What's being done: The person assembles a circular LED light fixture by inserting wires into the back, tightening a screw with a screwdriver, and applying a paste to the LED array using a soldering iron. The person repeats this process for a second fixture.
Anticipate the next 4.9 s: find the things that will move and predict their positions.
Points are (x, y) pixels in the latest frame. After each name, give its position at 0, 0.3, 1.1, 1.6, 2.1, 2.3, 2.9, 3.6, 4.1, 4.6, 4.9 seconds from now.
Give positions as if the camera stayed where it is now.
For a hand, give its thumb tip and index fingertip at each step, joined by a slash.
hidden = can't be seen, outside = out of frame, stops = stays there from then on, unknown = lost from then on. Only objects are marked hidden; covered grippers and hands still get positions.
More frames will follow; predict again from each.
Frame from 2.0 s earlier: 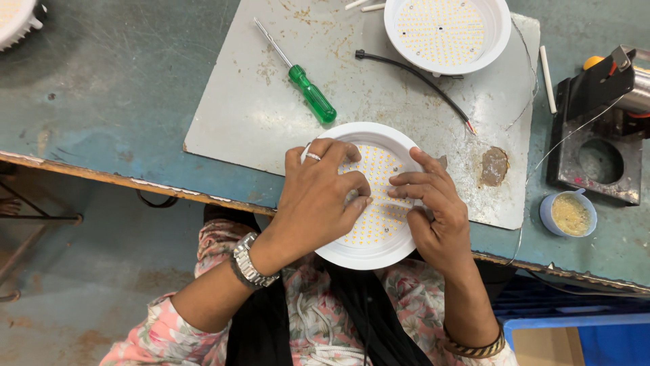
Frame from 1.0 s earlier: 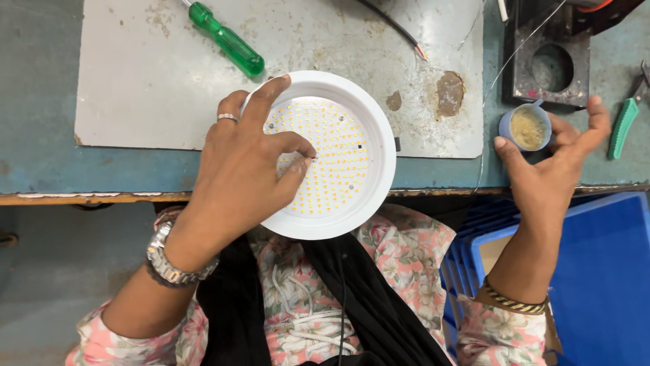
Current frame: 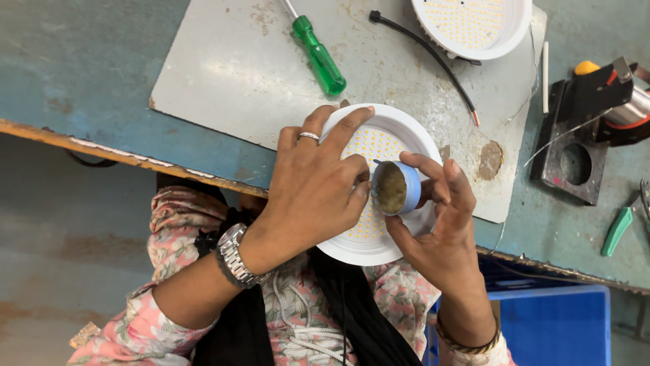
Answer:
small blue cup of flux paste: (395, 188) (394, 186) (399, 188) (412, 179) (446, 185) (482, 189) (530, 210) (541, 211) (542, 210) (540, 210) (532, 206)
left hand: (363, 189)/(355, 179) (365, 187)/(355, 176) (363, 179)/(354, 173) (366, 185)/(355, 176) (366, 183)/(356, 180) (365, 185)/(354, 184) (365, 180)/(354, 177) (363, 191)/(349, 191) (359, 192)/(350, 190) (356, 194)/(348, 193) (353, 194)/(343, 191)
right hand: (385, 214)/(452, 164) (386, 212)/(453, 162) (392, 209)/(459, 166) (398, 203)/(497, 152) (420, 202)/(536, 175) (445, 208)/(582, 195) (487, 220)/(610, 229) (499, 224)/(600, 235) (498, 221)/(597, 234) (497, 222)/(592, 233) (486, 221)/(589, 216)

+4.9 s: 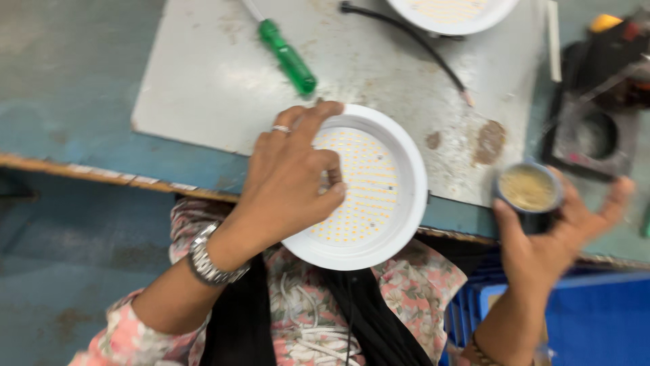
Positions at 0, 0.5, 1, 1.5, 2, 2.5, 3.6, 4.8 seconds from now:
round white LED light fixture: (347, 187) (327, 192) (349, 186) stops
small blue cup of flux paste: (528, 189) (511, 185) stops
blue-handled soldering iron: hidden outside outside (530, 231) (512, 218) (509, 225) (511, 211) (516, 206)
left hand: (337, 192)/(327, 189) (322, 195)/(313, 186) (340, 189)/(331, 188) (342, 183)/(336, 184) (341, 182)/(336, 183) (341, 185)/(335, 185) (340, 181)/(336, 183) (343, 176)/(338, 177)
right hand: (495, 207)/(610, 193) outside unknown

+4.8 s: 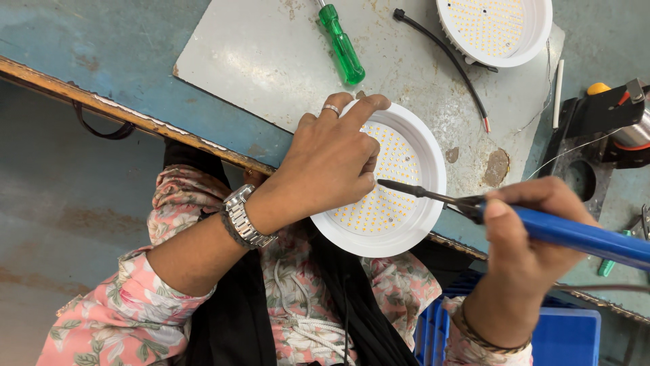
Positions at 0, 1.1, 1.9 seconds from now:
round white LED light fixture: (373, 177) (369, 177) (341, 117)
blue-handled soldering iron: (524, 221) (478, 169) outside
left hand: (363, 170)/(357, 170) (335, 190)/(350, 162) (323, 146)/(315, 112)
right hand: (504, 201)/(506, 201) (418, 197)/(478, 167) outside

